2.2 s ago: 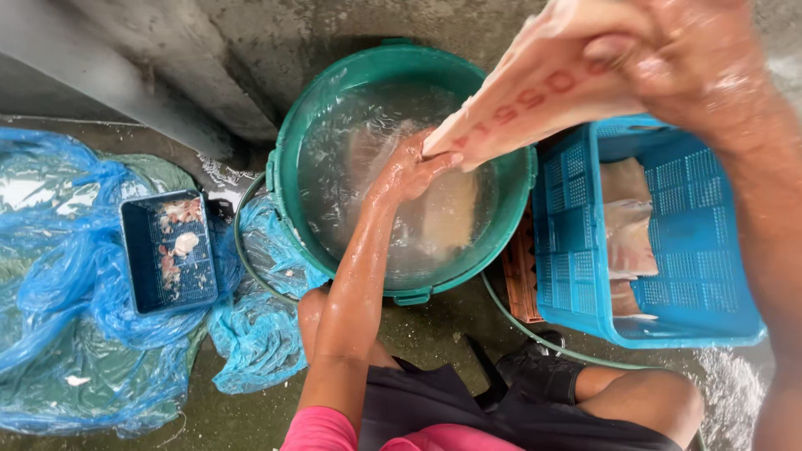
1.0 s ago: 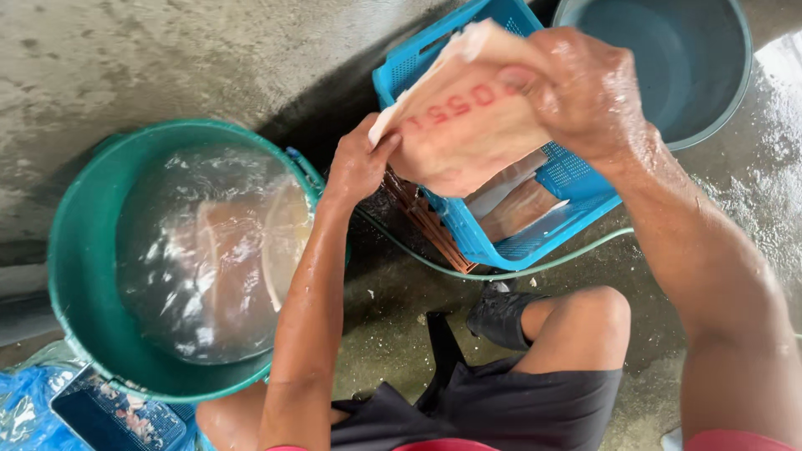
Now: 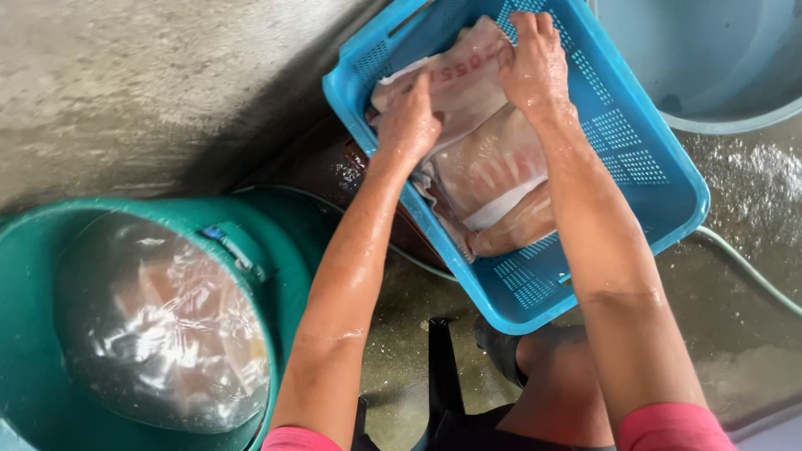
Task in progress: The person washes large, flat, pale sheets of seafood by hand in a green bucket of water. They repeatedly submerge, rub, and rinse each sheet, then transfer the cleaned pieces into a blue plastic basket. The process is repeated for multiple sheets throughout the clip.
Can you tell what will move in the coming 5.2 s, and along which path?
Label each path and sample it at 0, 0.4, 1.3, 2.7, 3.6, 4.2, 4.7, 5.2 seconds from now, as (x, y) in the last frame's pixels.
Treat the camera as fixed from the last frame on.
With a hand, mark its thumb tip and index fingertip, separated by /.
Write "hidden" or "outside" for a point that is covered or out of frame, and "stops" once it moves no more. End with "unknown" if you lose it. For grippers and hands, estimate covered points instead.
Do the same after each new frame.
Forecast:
pale sheet with red stamped numbers: (451, 85) (398, 127) stops
plain peach-colored sheet: (230, 308) (230, 308) (238, 314) (103, 274) (165, 262) (152, 273) (151, 227) (77, 335)
left hand: (441, 115)/(424, 64) (400, 121)/(368, 61) (233, 327)/(227, 293) (98, 305)/(117, 297) (172, 283)/(171, 265) (148, 284)/(179, 275) (198, 256)/(200, 243) (37, 332)/(72, 290)
right hand: (505, 46)/(515, 16) (395, 82)/(402, 45) (217, 284)/(217, 278) (147, 222)/(119, 191) (160, 271)/(193, 247) (157, 259)/(145, 236) (193, 313)/(177, 297) (126, 350)/(121, 325)

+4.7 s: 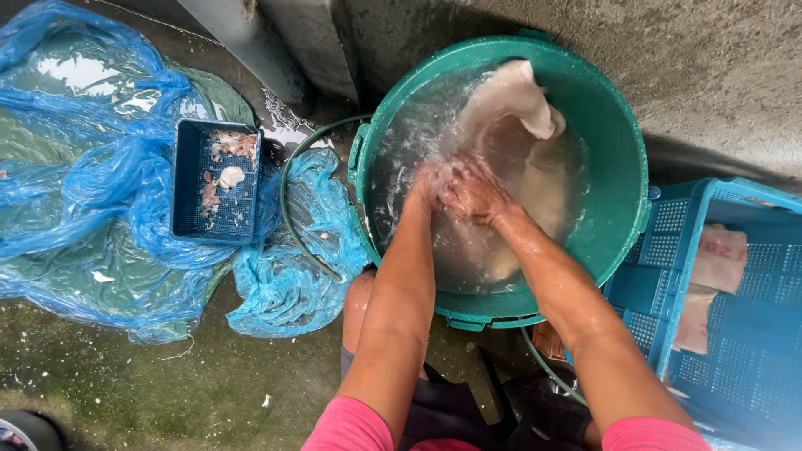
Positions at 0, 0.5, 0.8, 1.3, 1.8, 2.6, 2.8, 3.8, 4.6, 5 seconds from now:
plain peach-colored sheet: (501, 132) (491, 148) (504, 157) (494, 183) (479, 191) (489, 185) (500, 216) (527, 211) (544, 206) (568, 202)
left hand: (448, 164)/(452, 159) (441, 111)/(478, 116) (463, 137)/(496, 154) (461, 186)/(455, 180) (467, 150)/(462, 141) (477, 184)/(482, 162) (513, 209)/(513, 177) (486, 210)/(487, 194) (500, 217)/(509, 202) (508, 238)/(526, 212)
right hand: (446, 196)/(445, 176) (484, 186)/(486, 168) (554, 127)/(547, 121) (493, 167)/(497, 141) (488, 159)/(516, 118) (505, 200)/(493, 174) (534, 208)/(524, 187) (578, 219)/(605, 212) (588, 210)/(611, 204) (613, 231)/(636, 221)

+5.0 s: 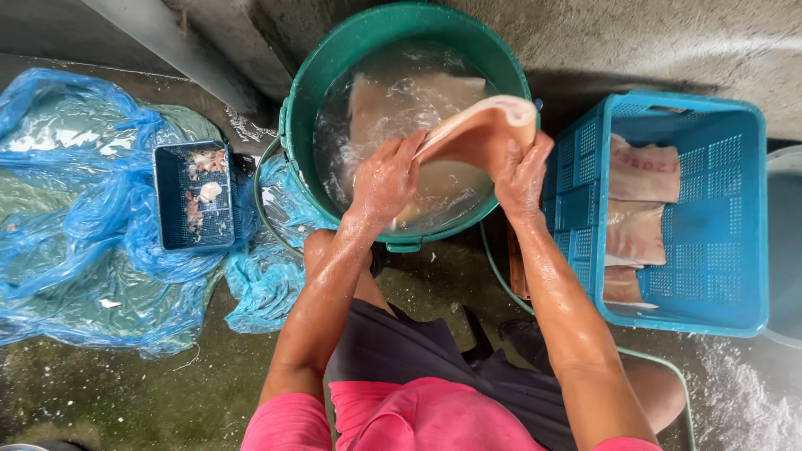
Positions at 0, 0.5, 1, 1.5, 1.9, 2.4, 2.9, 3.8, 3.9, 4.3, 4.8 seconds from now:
plain peach-colored sheet: (476, 134) (456, 162) (559, 184) (710, 258) (638, 278) (653, 263) (657, 241) stops
left hand: (414, 163)/(419, 134) (417, 185)/(419, 164) (521, 187)/(535, 161) (694, 237)/(707, 219) (637, 258)/(643, 244) (688, 247)/(705, 213) (574, 121)/(580, 68) (388, 141)/(384, 142) (387, 142)/(384, 142) (395, 155)/(391, 157) (391, 164)/(388, 168)
right hand: (510, 144)/(528, 133) (487, 171)/(507, 160) (617, 210)/(637, 204) (784, 277)/outside (715, 282)/(731, 282) (725, 236)/(735, 228) (589, 93)/(602, 69) (452, 129)/(455, 137) (450, 136)/(454, 143) (449, 145)/(452, 154) (460, 131)/(454, 143)

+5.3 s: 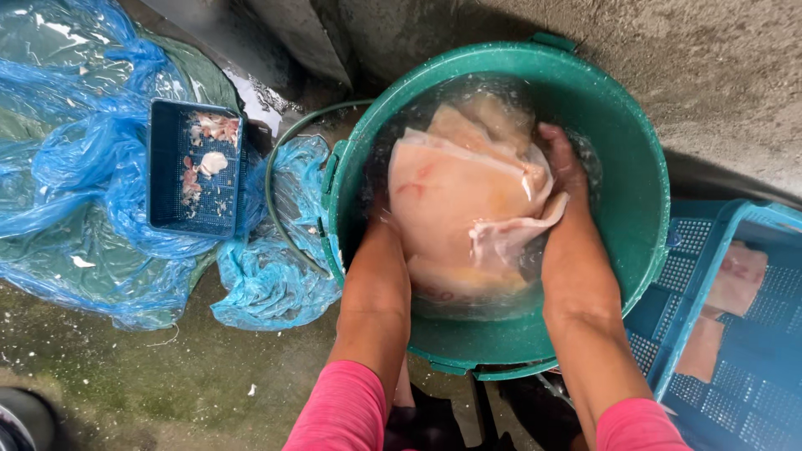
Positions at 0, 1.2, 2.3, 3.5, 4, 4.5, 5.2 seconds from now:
pale sheet with red smudge: (457, 200) (477, 261) (472, 237) (477, 283) (477, 283) (459, 262) (525, 178)
tan rectangular sheet: (482, 125) (537, 157) (556, 170) (569, 154) (550, 144) (570, 163) hidden
pale sheet with short red stamp: hidden hidden hidden (521, 209) (497, 212) (500, 186) (565, 239)
left hand: (432, 172)/(425, 176) (461, 192)/(456, 178) (439, 149)/(405, 138) (496, 201)/(459, 156) (454, 146)/(443, 144) (438, 252)/(433, 195) (441, 179)/(432, 145)
right hand: (546, 123)/(508, 126) (587, 138)/(584, 131) (519, 238)/(516, 235) (520, 175)/(517, 168) (561, 169)/(571, 164) (492, 272)/(492, 265) (576, 192)/(584, 153)

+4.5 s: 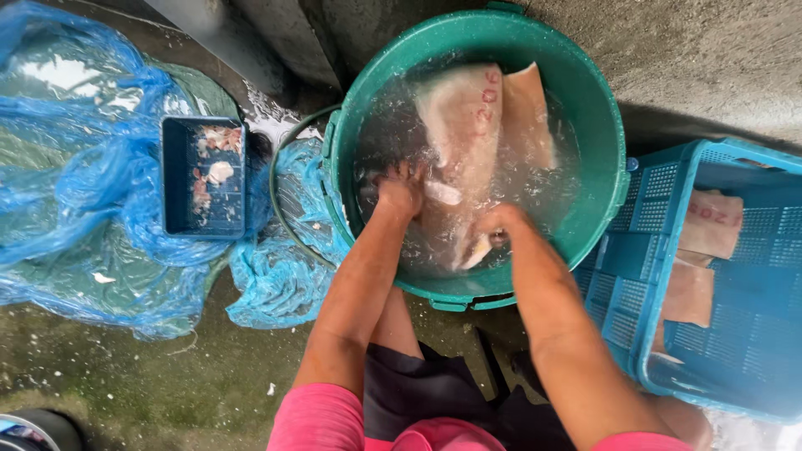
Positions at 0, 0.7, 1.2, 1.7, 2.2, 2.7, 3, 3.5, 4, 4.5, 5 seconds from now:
pale sheet with red smudge: (445, 219) (490, 132) (466, 158) (469, 170) (489, 134) (489, 134) (463, 171) (463, 146) (435, 138) (478, 160) (478, 160)
tan rectangular sheet: (529, 119) hidden hidden hidden hidden hidden hidden hidden (548, 155) (556, 166) (556, 166)
pale sheet with short red stamp: (464, 132) (478, 90) (478, 90) (478, 90) hidden hidden hidden hidden hidden hidden hidden
left hand: (426, 216)/(415, 166) (421, 151)/(410, 122) (437, 140)/(444, 146) (454, 163)/(453, 163) (438, 207)/(431, 200) (422, 164)/(421, 152) (441, 130)/(422, 124) (441, 126)/(433, 119) (391, 103)/(387, 103) (410, 154)/(402, 152) (409, 166)/(404, 170)
right hand: (480, 237)/(480, 232) (539, 145)/(540, 110) (482, 139)/(482, 131) (514, 130)/(526, 117) (472, 228)/(478, 212) (431, 213)/(425, 194) (501, 125)/(491, 121) (472, 137)/(488, 108) (487, 145)/(500, 122) (454, 209)/(455, 192) (442, 173)/(447, 155)

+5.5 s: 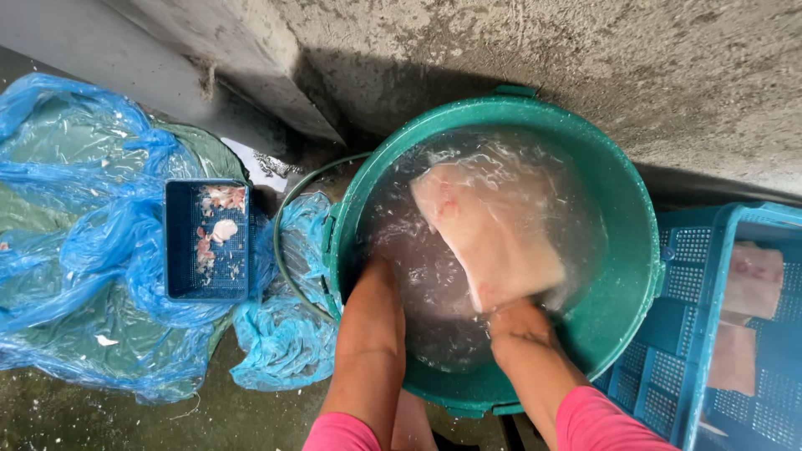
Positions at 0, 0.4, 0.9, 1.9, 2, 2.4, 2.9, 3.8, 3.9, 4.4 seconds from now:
pale sheet with red smudge: (489, 232) (482, 227) (481, 214) (471, 245) (464, 247) (455, 245) (435, 232) (459, 237) (456, 228) (466, 223)
tan rectangular sheet: hidden hidden hidden (560, 325) (547, 320) (545, 318) (534, 398) stops
left hand: (404, 210)/(400, 214) (396, 219)/(392, 222) (397, 216)/(393, 220) (431, 208)/(449, 202) (440, 219)/(444, 207) (452, 296)/(434, 287) (469, 350)/(444, 333) (438, 243)/(438, 239) (443, 237)/(446, 231) (448, 236)/(451, 237)
right hand: (455, 253)/(461, 234) (456, 245)/(464, 228) (458, 247)/(464, 233) (518, 226)/(518, 222) (509, 225)/(509, 221) (489, 261)/(489, 261) (475, 256)/(471, 214) (461, 243)/(467, 217) (472, 235)/(477, 215) (485, 199)/(492, 198)

